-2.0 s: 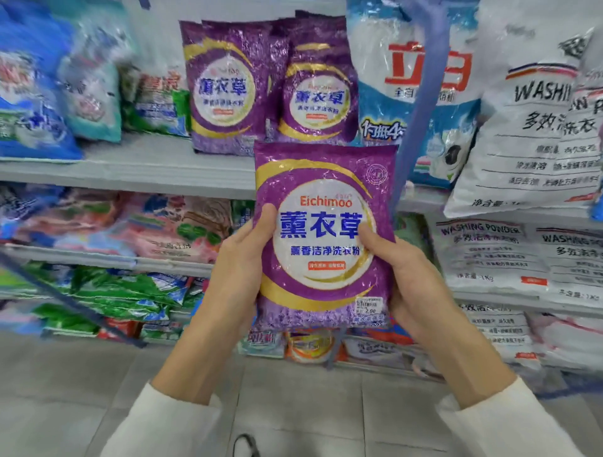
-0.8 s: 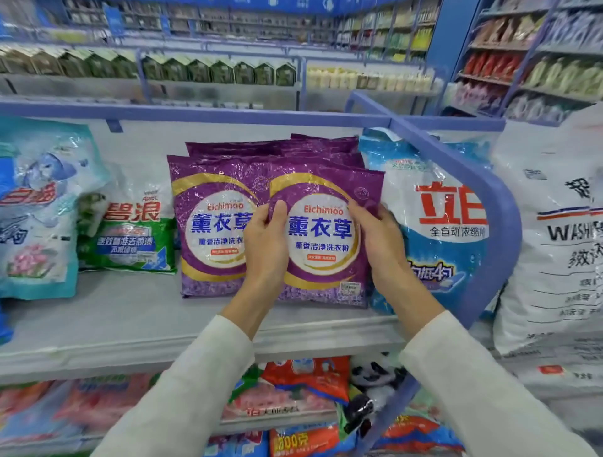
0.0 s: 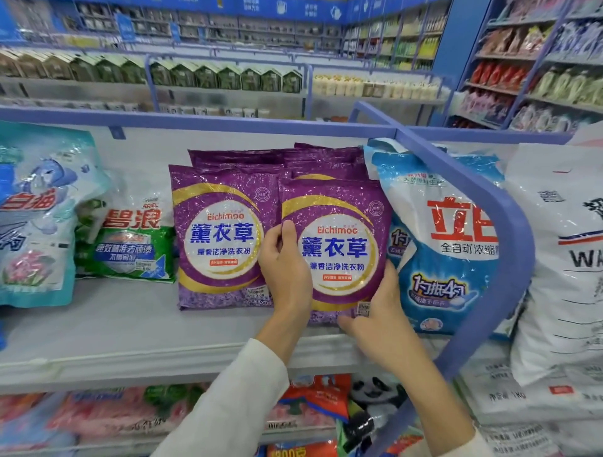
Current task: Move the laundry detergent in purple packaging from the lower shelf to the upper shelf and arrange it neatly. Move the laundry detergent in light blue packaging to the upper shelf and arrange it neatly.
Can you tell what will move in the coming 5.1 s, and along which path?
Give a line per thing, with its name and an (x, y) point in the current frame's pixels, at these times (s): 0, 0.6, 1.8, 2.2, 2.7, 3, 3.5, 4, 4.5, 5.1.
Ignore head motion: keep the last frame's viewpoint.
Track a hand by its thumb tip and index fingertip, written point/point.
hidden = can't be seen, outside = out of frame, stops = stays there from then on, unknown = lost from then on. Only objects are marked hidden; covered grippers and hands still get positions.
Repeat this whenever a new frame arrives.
left hand: (289, 223)/(300, 234) (326, 312)/(312, 272) (298, 331)/(276, 292) outside/(46, 456) unknown
right hand: (333, 311)/(370, 255) (344, 303)/(371, 246) (354, 325)/(373, 281) (250, 446)/(275, 372) outside outside outside outside outside outside

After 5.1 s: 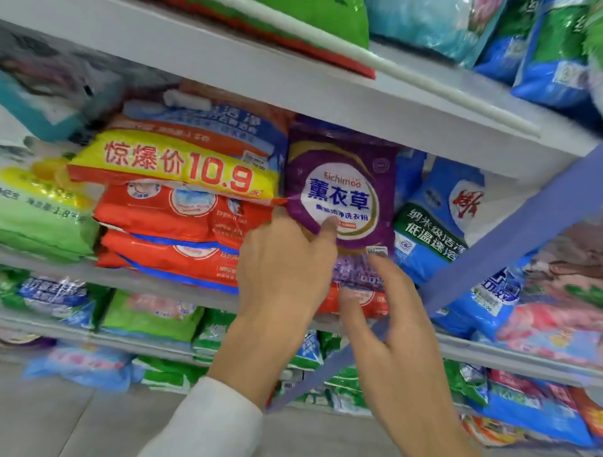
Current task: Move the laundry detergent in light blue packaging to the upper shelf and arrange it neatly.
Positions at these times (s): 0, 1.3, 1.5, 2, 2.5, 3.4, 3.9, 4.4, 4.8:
purple lavender detergent bag: (339, 203) (273, 347) (343, 338) hidden hidden outside outside outside outside
left hand: (335, 213)/(306, 226) (119, 402)/(188, 341) unknown
right hand: (343, 285)/(359, 249) (435, 374)/(374, 334) unknown

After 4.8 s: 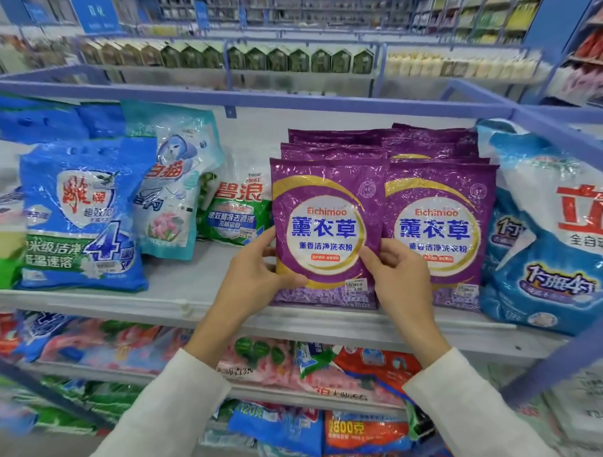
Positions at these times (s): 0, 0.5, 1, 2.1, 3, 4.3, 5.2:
left hand: (308, 282)/(292, 227) (310, 275)/(291, 235) (274, 328)/(265, 289) outside outside outside outside
right hand: (362, 247)/(361, 255) (351, 278)/(376, 247) (376, 418)/(387, 382) outside outside outside outside

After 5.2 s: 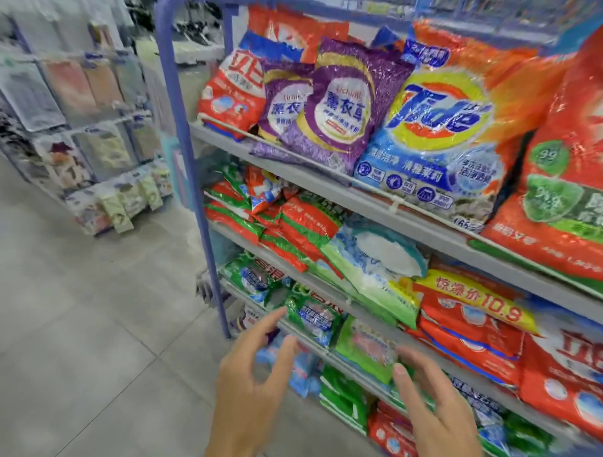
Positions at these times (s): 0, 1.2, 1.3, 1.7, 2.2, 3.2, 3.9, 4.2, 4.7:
purple lavender detergent bag: (343, 106) (338, 106) (336, 104) (380, 90) outside hidden hidden hidden hidden
left hand: (291, 341)/(289, 311) (323, 101)/(313, 102) (320, 100)/(316, 103) (349, 66)/(360, 81) outside unknown
right hand: (397, 369)/(389, 347) (346, 110)/(362, 109) (349, 103)/(362, 105) (424, 65)/(420, 72) outside unknown

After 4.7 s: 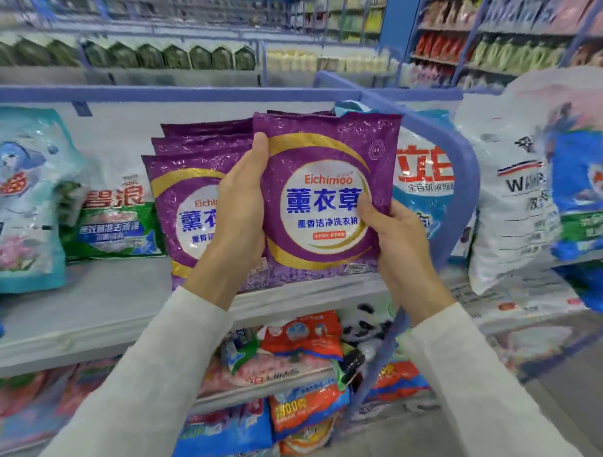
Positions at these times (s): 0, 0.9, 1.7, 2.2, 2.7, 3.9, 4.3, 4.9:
purple lavender detergent bag: (323, 200) (332, 210) (327, 213) (329, 210) (338, 208) (338, 231) hidden hidden
left hand: (268, 142)/(289, 156) (287, 202)/(281, 199) (265, 157)/(275, 170) (303, 242)/(274, 228) (318, 264)/(291, 231) outside unknown
right hand: (358, 196)/(352, 192) (347, 229)/(346, 221) (355, 162)/(349, 190) (336, 259)/(350, 229) (347, 263)/(355, 245) (265, 404)/(278, 339) outside unknown

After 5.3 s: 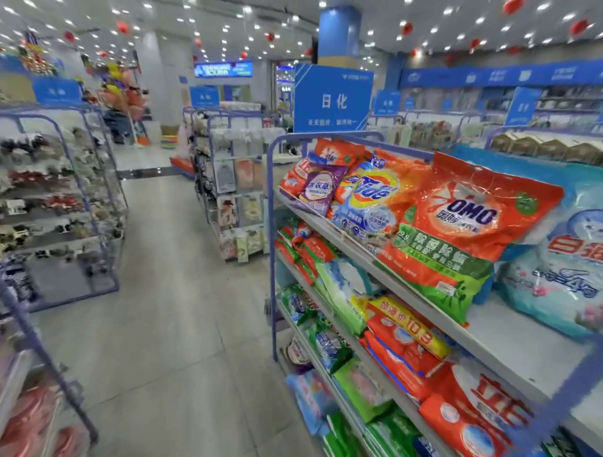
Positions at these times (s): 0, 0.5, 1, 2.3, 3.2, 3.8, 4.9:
purple lavender detergent bag: (320, 188) (320, 188) (320, 188) (314, 166) (310, 238) outside hidden

